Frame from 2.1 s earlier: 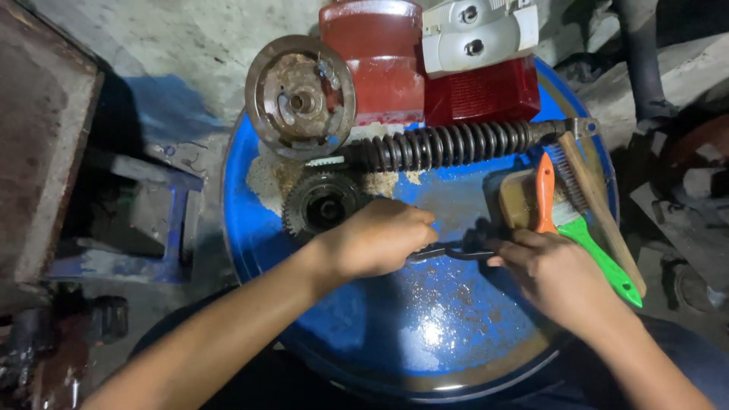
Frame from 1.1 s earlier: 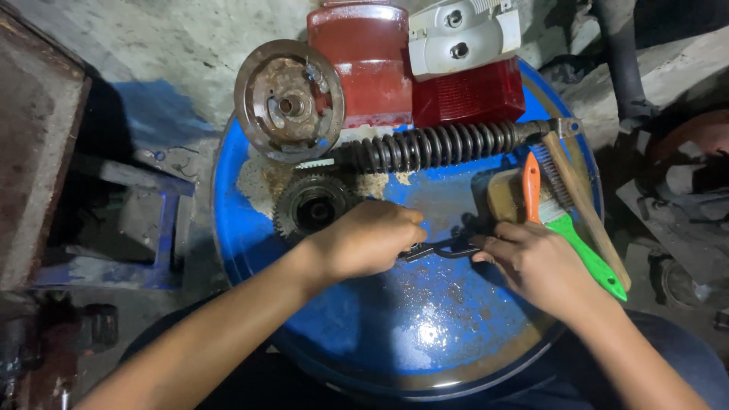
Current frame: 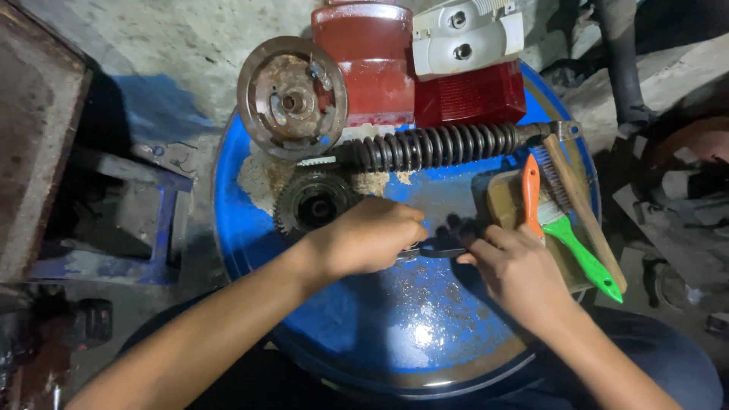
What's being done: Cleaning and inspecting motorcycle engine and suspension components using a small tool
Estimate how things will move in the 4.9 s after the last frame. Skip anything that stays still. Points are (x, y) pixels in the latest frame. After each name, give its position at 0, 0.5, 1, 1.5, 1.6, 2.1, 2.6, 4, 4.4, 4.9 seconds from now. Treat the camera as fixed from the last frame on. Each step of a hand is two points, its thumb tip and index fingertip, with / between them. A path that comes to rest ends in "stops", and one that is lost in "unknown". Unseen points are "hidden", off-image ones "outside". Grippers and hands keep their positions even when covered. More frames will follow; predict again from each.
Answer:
small black-handled wire brush: (447, 253) (486, 232) (511, 231) (452, 266) (447, 266) (453, 257) (451, 260) (452, 259) (445, 262) (457, 253)
left hand: (405, 244)/(405, 245) (395, 243)/(410, 245) (383, 241)/(402, 248) (398, 250)/(403, 248) (398, 249)/(404, 250) (402, 244)/(407, 253) (407, 247)/(405, 252) (406, 248)/(407, 253) (403, 243)/(404, 251) (400, 237)/(402, 254)
right hand: (461, 257)/(471, 253) (515, 252)/(516, 233) (536, 244)/(541, 230) (467, 270)/(478, 267) (462, 269)/(474, 267) (468, 263)/(479, 257) (468, 264)/(480, 255) (465, 264)/(474, 257) (464, 263)/(472, 259) (478, 260)/(484, 254)

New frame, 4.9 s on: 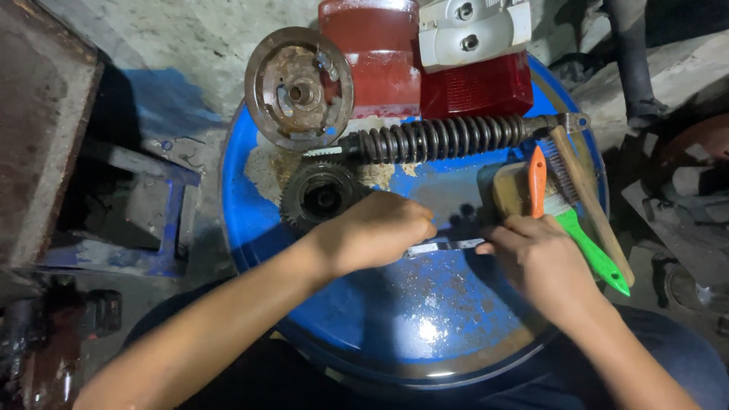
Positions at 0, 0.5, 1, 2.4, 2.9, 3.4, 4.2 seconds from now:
small black-handled wire brush: (462, 244) (454, 252) (459, 252) (459, 248) (449, 253) (452, 247) (460, 245)
right hand: (484, 251)/(490, 245) (475, 253)/(481, 252) (487, 253)/(488, 250) (476, 253)/(485, 249) (465, 255)/(474, 252) (468, 253)/(478, 248) (475, 250)/(486, 248)

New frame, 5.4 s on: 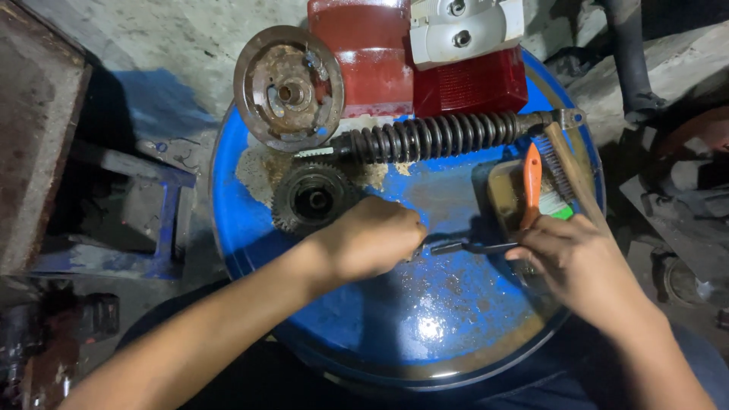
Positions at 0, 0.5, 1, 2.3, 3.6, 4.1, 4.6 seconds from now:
small black-handled wire brush: (490, 248) (457, 256) (450, 253) (460, 235) (561, 193) (549, 198) (552, 202)
small flanged metal shaft part: (415, 251) hidden hidden hidden (418, 210) (413, 212) (417, 191)
left hand: (395, 243)/(394, 251) (403, 244)/(402, 252) (403, 235)/(404, 250) (403, 227)/(412, 239) (386, 202)/(406, 205) (388, 207)/(412, 205) (406, 170)/(418, 178)
right hand: (515, 263)/(516, 251) (473, 258)/(483, 252) (465, 256)/(477, 251) (473, 240)/(486, 234) (583, 201)/(592, 195) (572, 206)/(581, 197) (576, 210)/(584, 200)

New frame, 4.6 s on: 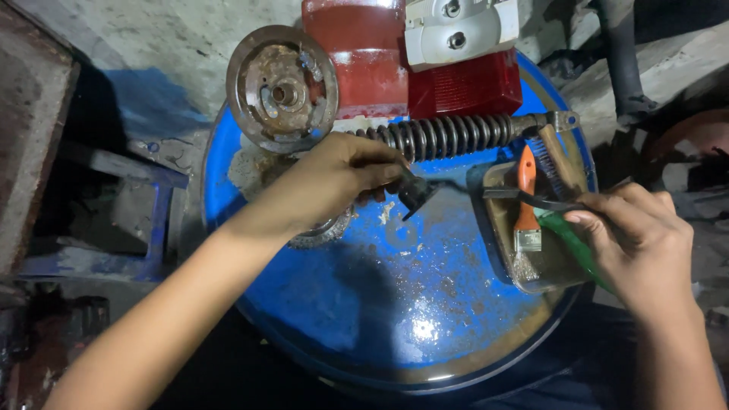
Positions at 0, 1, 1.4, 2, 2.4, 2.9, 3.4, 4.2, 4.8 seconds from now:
small black-handled wire brush: (547, 205) (547, 209) (546, 209) (509, 227) (448, 249) (439, 244) (458, 234) (443, 241) (443, 246)
left hand: (402, 173)/(413, 180) (413, 176)/(424, 180) (393, 197)/(407, 189) (396, 215)/(407, 215) (398, 223)/(401, 239) (403, 226)/(400, 240) (401, 226)/(399, 239) (396, 224)/(397, 235) (408, 238)/(402, 230)
right hand: (571, 212)/(579, 203) (572, 215)/(577, 210) (573, 215)/(577, 210) (532, 237)/(544, 233) (460, 254)/(476, 249) (450, 248)/(465, 241) (474, 236)/(482, 228) (457, 245)/(473, 244) (457, 249)/(471, 245)

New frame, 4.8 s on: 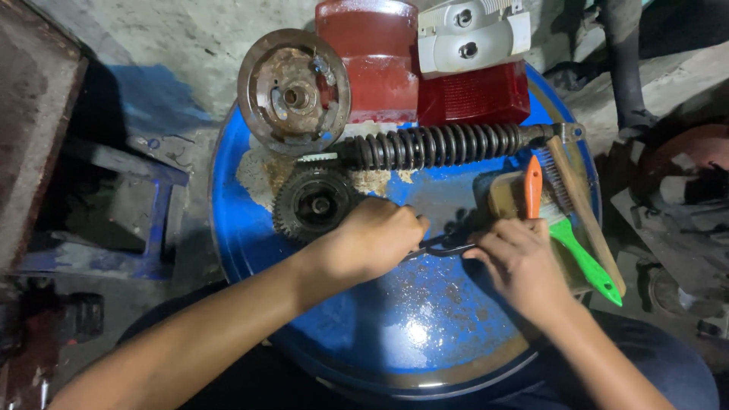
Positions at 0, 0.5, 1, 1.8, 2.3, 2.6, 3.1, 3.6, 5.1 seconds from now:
right hand: (464, 255)/(478, 252) (467, 251)/(475, 242) (465, 251)/(473, 245) (471, 245)/(478, 240) (471, 252)/(484, 250) (479, 261)/(484, 249) (463, 251)/(474, 249) (470, 252)/(470, 247) (491, 257)/(473, 244)

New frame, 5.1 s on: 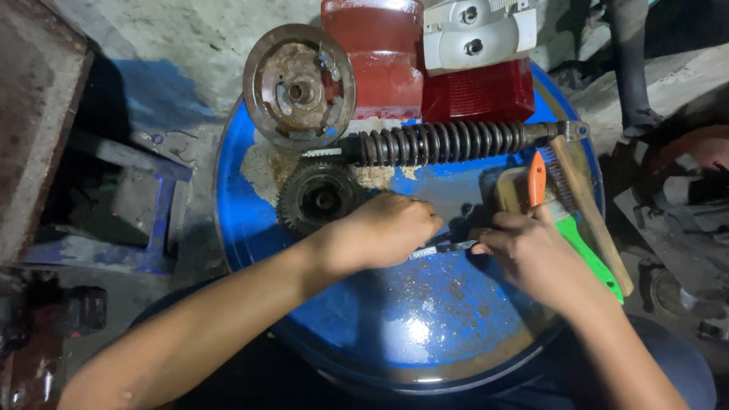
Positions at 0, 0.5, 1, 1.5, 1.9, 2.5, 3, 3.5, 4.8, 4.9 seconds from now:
small black-handled wire brush: (459, 246) (464, 241) (460, 244) (454, 246) (452, 251) (450, 254) (458, 252) (448, 263) (450, 261) (461, 256)
left hand: (411, 230)/(422, 233) (421, 243)/(422, 233) (420, 241)/(420, 232) (411, 230)/(424, 232) (414, 234)/(423, 233) (409, 231)/(424, 233) (420, 242)/(421, 233) (408, 231)/(409, 235) (399, 229)/(401, 236) (400, 228)/(403, 236)
right hand: (494, 255)/(476, 241) (490, 250)/(487, 243) (483, 252)/(479, 247) (493, 261)/(469, 240) (487, 258)/(469, 238) (475, 269)/(467, 245) (502, 266)/(477, 242) (467, 275)/(474, 273) (467, 272)/(478, 270) (480, 267)/(492, 268)

